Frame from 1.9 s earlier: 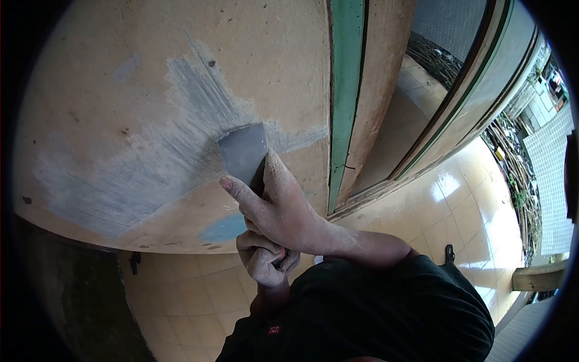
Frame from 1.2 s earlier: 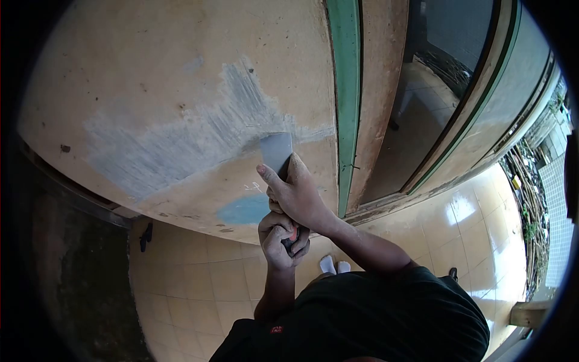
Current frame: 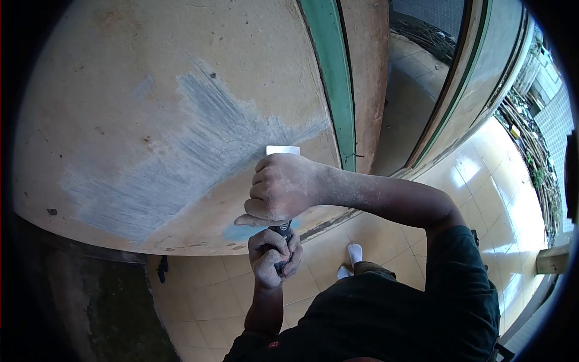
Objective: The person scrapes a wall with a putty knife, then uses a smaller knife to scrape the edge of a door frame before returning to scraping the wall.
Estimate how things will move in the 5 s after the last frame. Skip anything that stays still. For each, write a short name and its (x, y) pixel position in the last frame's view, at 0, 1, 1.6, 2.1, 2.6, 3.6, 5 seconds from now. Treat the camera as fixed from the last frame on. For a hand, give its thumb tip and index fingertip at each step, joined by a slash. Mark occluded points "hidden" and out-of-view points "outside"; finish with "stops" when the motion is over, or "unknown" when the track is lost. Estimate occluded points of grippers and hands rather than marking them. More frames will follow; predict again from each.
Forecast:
metal putty knife with black and orange handle: (283, 154) (279, 143) (275, 137) (277, 147) (279, 133) (274, 135) (274, 130)
left hand: (283, 250)/(282, 252) (291, 240)/(286, 237) (294, 234)/(290, 234) (286, 245)/(280, 243) (289, 229)/(284, 230) (281, 227)/(279, 229) (285, 231)/(283, 234)
right hand: (245, 222)/(276, 202) (247, 205)/(271, 191) (243, 201)/(262, 191) (237, 206)/(264, 194) (241, 196)/(267, 185) (233, 190)/(258, 184) (229, 193)/(262, 186)

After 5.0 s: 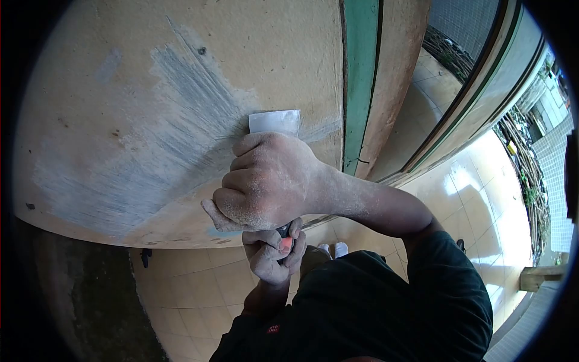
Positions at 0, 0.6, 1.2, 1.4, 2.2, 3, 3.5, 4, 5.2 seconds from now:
metal putty knife with black and orange handle: (275, 127) (274, 128) (266, 136) (265, 145) (267, 122) (283, 151) (285, 132) (287, 147) (297, 131)
left hand: (279, 246)/(276, 249) (287, 245)/(284, 250) (276, 252)/(270, 254) (278, 256)/(274, 260) (274, 245)/(269, 248) (282, 256)/(277, 258) (280, 242)/(277, 246) (280, 247)/(281, 252) (295, 243)/(290, 248)
right hand: (215, 203)/(255, 197) (218, 209)/(258, 199) (210, 208)/(247, 201) (212, 218)/(250, 211) (204, 199)/(239, 191) (227, 212)/(263, 209) (223, 201)/(263, 199) (232, 210)/(270, 211) (239, 200)/(278, 194)

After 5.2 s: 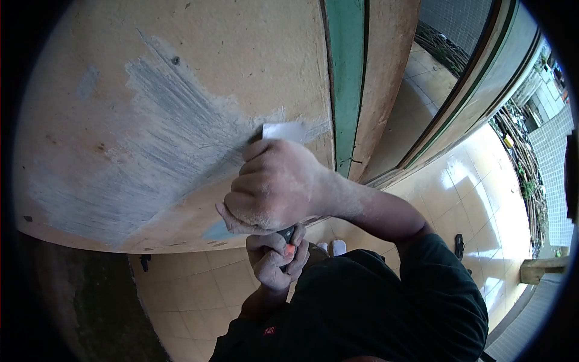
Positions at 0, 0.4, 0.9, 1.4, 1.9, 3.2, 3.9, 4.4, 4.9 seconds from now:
metal putty knife with black and orange handle: (284, 134) (287, 121) (282, 144) (296, 125) (314, 114) (298, 133) (308, 118) (295, 135) (308, 120)
left hand: (286, 249)/(282, 253) (281, 235)/(279, 240) (282, 254)/(279, 258) (287, 247)/(282, 249) (286, 235)/(283, 238) (288, 248)/(284, 252) (296, 243)/(295, 246) (297, 250)/(293, 254) (296, 238)/(295, 242)
right hand: (226, 208)/(266, 201) (231, 195)/(259, 189) (226, 216)/(265, 214) (233, 196)/(271, 192) (239, 179)/(275, 185) (237, 197)/(273, 193) (238, 187)/(282, 188) (236, 203)/(278, 201) (241, 187)/(280, 191)

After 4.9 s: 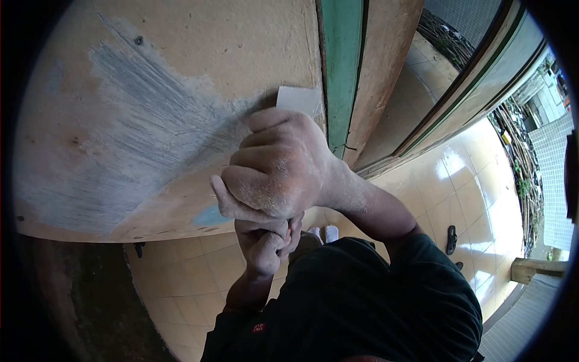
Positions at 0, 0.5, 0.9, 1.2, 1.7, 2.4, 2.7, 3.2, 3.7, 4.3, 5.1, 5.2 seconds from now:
metal putty knife with black and orange handle: (298, 102) (297, 123) (319, 151) (315, 206) (353, 213) (322, 199) (350, 239) (318, 117) (310, 97) (314, 105) (318, 101) (318, 102)
left hand: (283, 230)/(282, 234) (292, 235)/(290, 240) (294, 248)/(295, 251) (296, 261)/(296, 261) (331, 272)/(334, 267) (324, 284)/(322, 279) (361, 227)/(360, 222) (382, 171)/(364, 167) (396, 142)/(367, 148) (382, 150)/(367, 152) (402, 135)/(382, 141) (401, 136)/(384, 141)
right hand: (219, 176)/(263, 181) (234, 191)/(274, 190) (311, 233)/(330, 229) (324, 232)/(318, 224) (344, 235)/(326, 235) (341, 255)/(341, 218) (357, 240)/(351, 214) (356, 209)/(343, 202) (343, 190)/(337, 199) (343, 191)/(343, 203) (361, 183)/(354, 198) (363, 182)/(359, 193)

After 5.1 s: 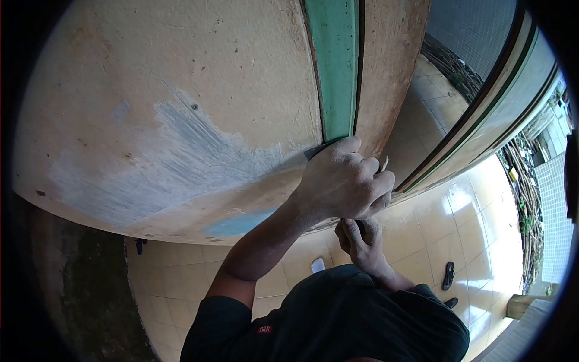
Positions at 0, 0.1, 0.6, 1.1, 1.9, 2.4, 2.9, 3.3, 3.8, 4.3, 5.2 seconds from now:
metal putty knife with black and orange handle: (321, 149) (321, 149) (331, 180) (338, 179) (330, 180) (330, 183) (332, 189) (333, 195) (318, 180) (322, 190) (319, 188)
left hand: (384, 183)/(367, 186) (384, 183)/(369, 187) (347, 234)/(359, 225) (292, 262)/(292, 261) (284, 269)/(287, 272) (287, 280)/(287, 282) (283, 273)/(286, 274) (283, 275)/(282, 281) (275, 282)/(277, 284) (264, 280)/(270, 280) (265, 275)/(268, 279)
right hand: (348, 218)/(342, 229) (351, 217)/(347, 225) (346, 219)/(347, 184) (350, 216)/(353, 182) (343, 219)/(346, 181) (345, 226)/(348, 188) (341, 227)/(345, 192) (343, 233)/(346, 201) (322, 221)/(332, 182) (324, 227)/(338, 192) (321, 224)/(334, 189)

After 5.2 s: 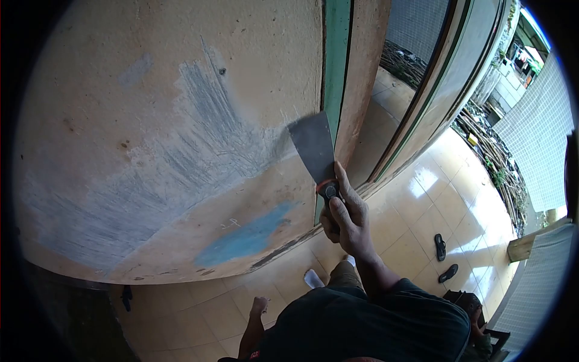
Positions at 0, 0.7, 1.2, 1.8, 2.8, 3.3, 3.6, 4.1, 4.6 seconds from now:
metal putty knife with black and orange handle: (321, 167) (310, 148) (316, 123) (325, 133) (326, 120) (324, 133) (323, 132) (323, 114) (321, 116)
left hand: (266, 297)/(270, 299) (351, 195)/(355, 190) (359, 166)/(348, 162) (365, 176)/(349, 174) (366, 172)/(356, 167) (360, 176)/(353, 171) (365, 178)/(354, 177) (360, 164)/(346, 165) (357, 173)/(344, 174)
right hand: (333, 199)/(333, 166) (330, 212)/(319, 214) (333, 193)/(318, 195) (345, 198)/(335, 214) (349, 193)/(341, 202) (348, 195)/(340, 212) (348, 202)/(340, 209) (341, 187)/(335, 192) (341, 195)/(333, 200)

